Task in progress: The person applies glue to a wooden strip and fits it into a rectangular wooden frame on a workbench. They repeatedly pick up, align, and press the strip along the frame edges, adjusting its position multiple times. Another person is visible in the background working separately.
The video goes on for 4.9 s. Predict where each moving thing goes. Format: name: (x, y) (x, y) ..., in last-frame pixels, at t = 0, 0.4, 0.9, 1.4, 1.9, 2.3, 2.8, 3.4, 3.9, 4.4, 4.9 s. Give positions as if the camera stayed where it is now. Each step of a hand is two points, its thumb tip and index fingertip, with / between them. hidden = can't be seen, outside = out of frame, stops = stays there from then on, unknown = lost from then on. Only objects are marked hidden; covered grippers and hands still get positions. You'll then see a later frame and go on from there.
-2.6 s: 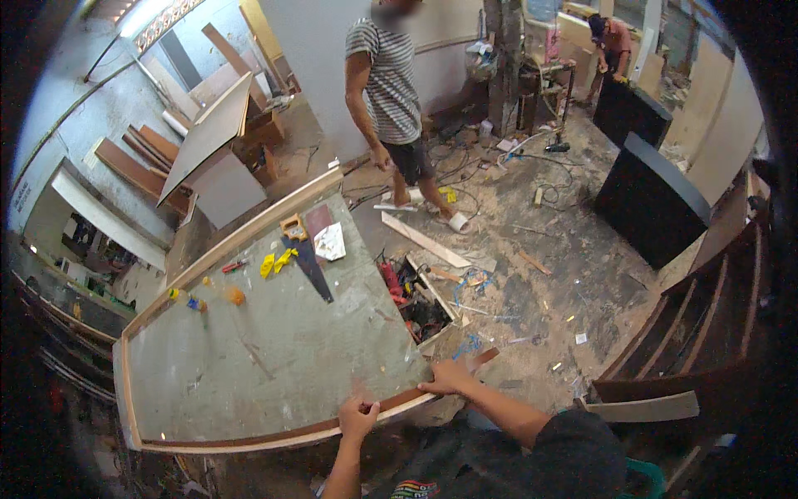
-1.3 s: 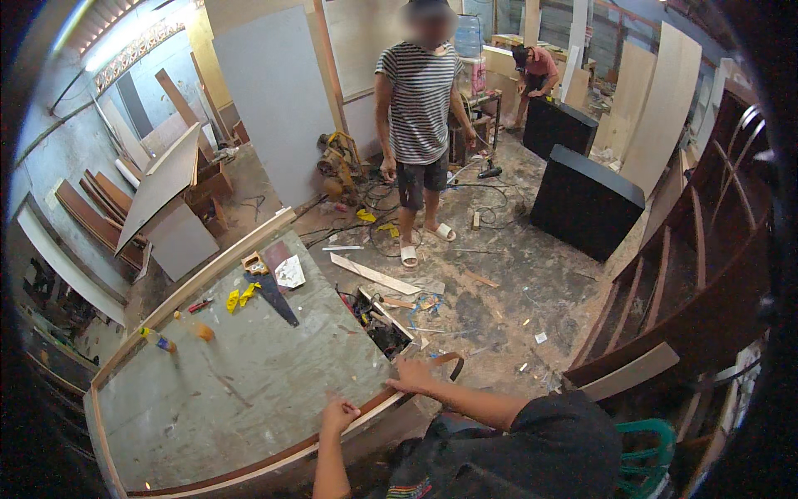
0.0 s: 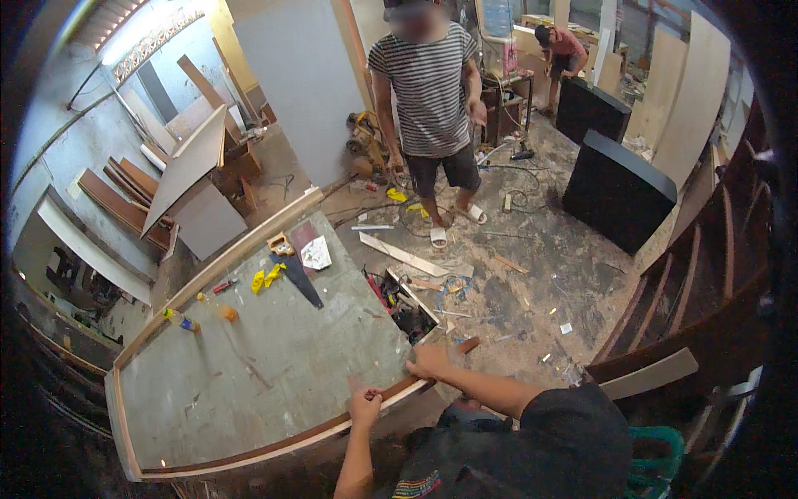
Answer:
long brown wood veneer strip: (312, 432) (313, 431) (320, 427) (318, 426) (317, 426) (316, 424) (316, 423) (322, 421) (322, 419) (324, 417) (306, 421)
left hand: (379, 398)/(379, 395) (380, 396)/(380, 394) (377, 395)/(374, 391) (381, 398)/(382, 390) (385, 395)/(382, 389) (386, 395)/(383, 390) (386, 393)/(381, 390) (382, 387)/(377, 390) (386, 381)/(380, 385) (386, 379)/(381, 382) (393, 378)/(389, 379)
right hand: (407, 364)/(421, 356) (408, 361)/(421, 354) (414, 363)/(422, 355) (415, 365)/(421, 356) (416, 364)/(421, 357) (419, 363)/(424, 358) (419, 364)/(423, 358) (413, 363)/(420, 358) (412, 361)/(421, 357) (415, 358)/(423, 354) (423, 352)/(431, 348)

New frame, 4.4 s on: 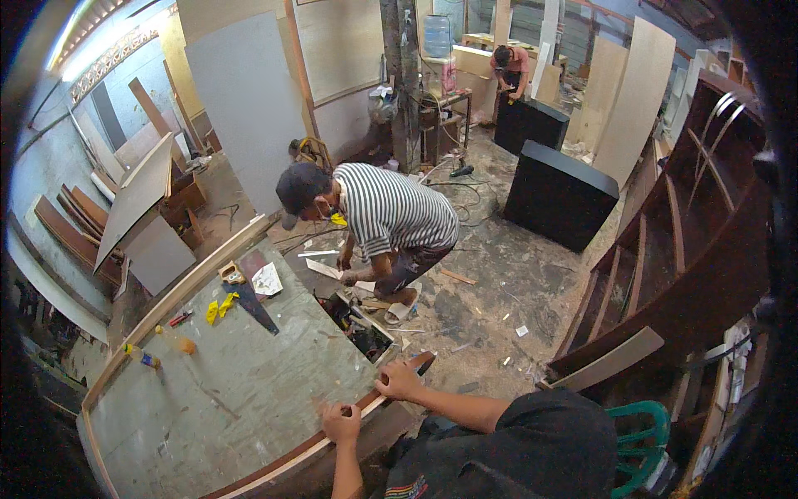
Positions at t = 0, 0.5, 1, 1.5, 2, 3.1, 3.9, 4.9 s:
long brown wood veneer strip: (297, 450) (279, 456) (268, 471) (295, 471) (302, 472) (274, 480) (284, 472) (285, 468)
left hand: (350, 407)/(346, 410) (357, 404)/(353, 406) (357, 416)/(353, 416) (358, 423)/(354, 426) (360, 426)/(355, 428) (358, 422)/(354, 426) (350, 419)/(348, 422) (348, 417)/(335, 413)
right hand: (375, 383)/(383, 378) (383, 376)/(390, 372) (405, 378)/(418, 374) (406, 387)/(421, 372) (409, 392)/(422, 378) (412, 377)/(424, 361) (389, 394)/(397, 376) (384, 398)/(391, 382)

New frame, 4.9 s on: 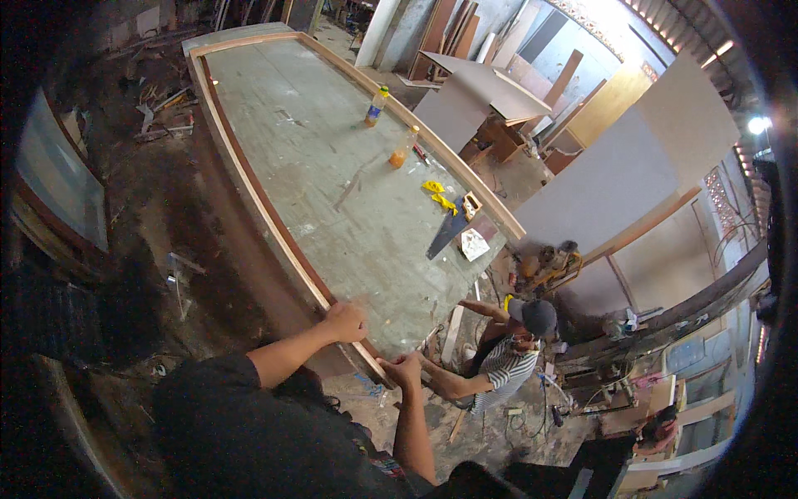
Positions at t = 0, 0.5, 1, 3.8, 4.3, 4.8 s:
long brown wood veneer strip: (297, 252) (309, 267) (316, 267) (317, 269) (319, 274) (322, 278)

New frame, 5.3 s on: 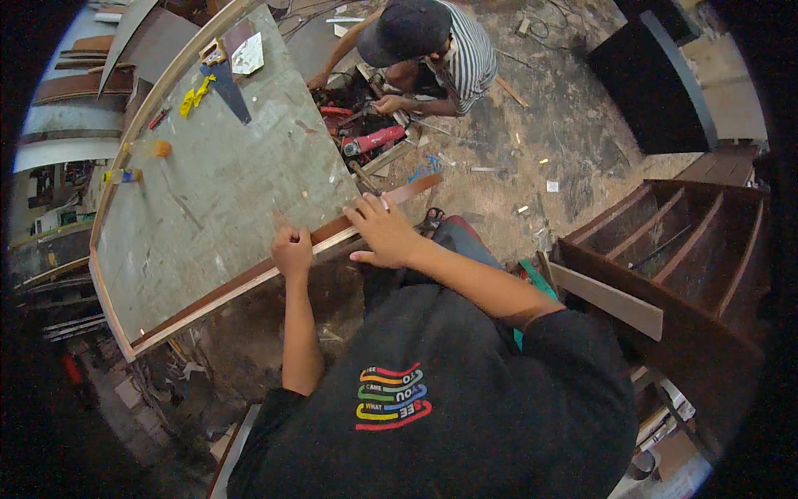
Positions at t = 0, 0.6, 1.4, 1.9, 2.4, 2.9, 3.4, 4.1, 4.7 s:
long brown wood veneer strip: (249, 274) (260, 270) (212, 300) (195, 301) (169, 312) (161, 316) (149, 331) (139, 338) (140, 338)
left hand: (299, 232)/(297, 241) (290, 260)/(269, 247) (283, 300)/(261, 290) (321, 412)/(322, 412) (274, 393)/(278, 392) (246, 394)/(250, 393) (185, 386)/(187, 386) (138, 354)/(128, 350) (143, 348)/(136, 340)
right hand: (355, 250)/(350, 208) (359, 239)/(349, 216) (211, 307)/(196, 283) (184, 331)/(172, 312) (147, 331)/(145, 313) (144, 328)/(145, 317) (142, 329)/(145, 324) (136, 333)/(141, 333) (144, 333)/(147, 331)

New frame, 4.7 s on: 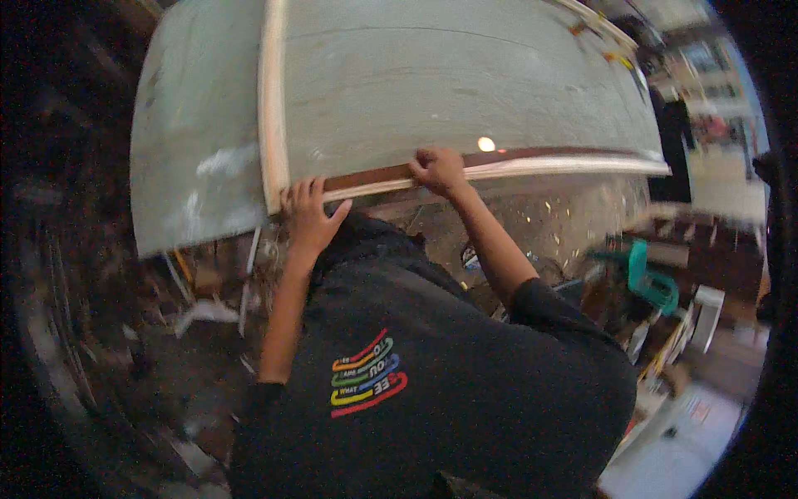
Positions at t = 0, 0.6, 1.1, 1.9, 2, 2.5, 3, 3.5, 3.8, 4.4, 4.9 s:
long brown wood veneer strip: (484, 157) (501, 155) (506, 161) (527, 162) (536, 160) (559, 154) (554, 147) (549, 151) (576, 148) (580, 145) (589, 148)
left hand: (346, 205)/(321, 179) (333, 208)/(315, 186) (340, 206)/(320, 181) (363, 207)/(339, 166) (414, 222)/(404, 172) (483, 186)/(483, 157) (469, 179)/(444, 154) (464, 182)/(437, 150) (525, 166)/(510, 133) (596, 150)/(588, 141) (587, 153)/(579, 140)
right hand: (410, 163)/(419, 163) (420, 153)/(436, 158) (501, 142)/(514, 150) (507, 150)/(510, 154) (507, 149)/(509, 154) (488, 153)/(494, 151) (538, 326)/(536, 331) (608, 221)/(611, 224) (655, 168)/(659, 169) (645, 155)/(648, 154) (661, 156)/(660, 159)

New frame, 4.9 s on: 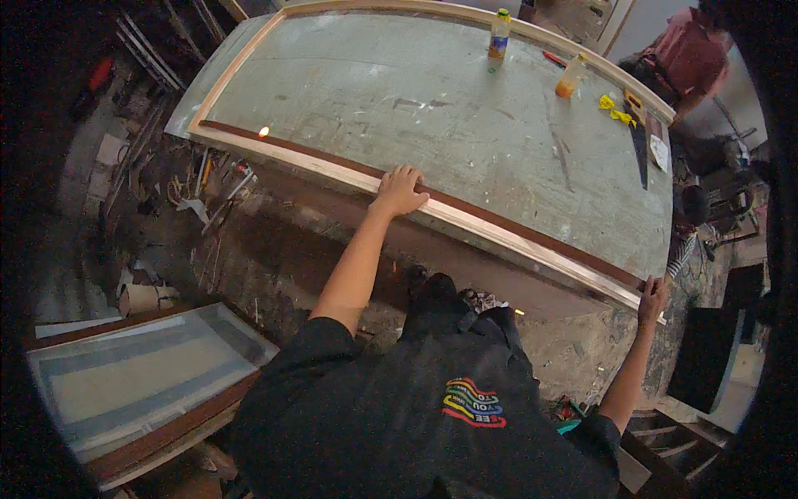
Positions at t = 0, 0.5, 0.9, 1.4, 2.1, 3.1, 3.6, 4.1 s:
long brown wood veneer strip: (439, 196) (461, 217) (510, 240) (506, 228) (502, 197) (527, 193) (535, 186) (468, 172)
left hand: (425, 198)/(420, 179) (411, 198)/(400, 192) (396, 193)/(389, 191) (402, 191)/(395, 188) (398, 185)/(400, 180) (364, 156)/(359, 155) (340, 146)/(335, 137) (351, 145)/(344, 128)
right hand: (653, 277)/(652, 284) (629, 276)/(632, 279) (621, 274)/(622, 279) (626, 270)/(628, 277) (619, 278)/(623, 281) (631, 314)/(638, 309) (637, 318)/(647, 314) (644, 315)/(656, 314)

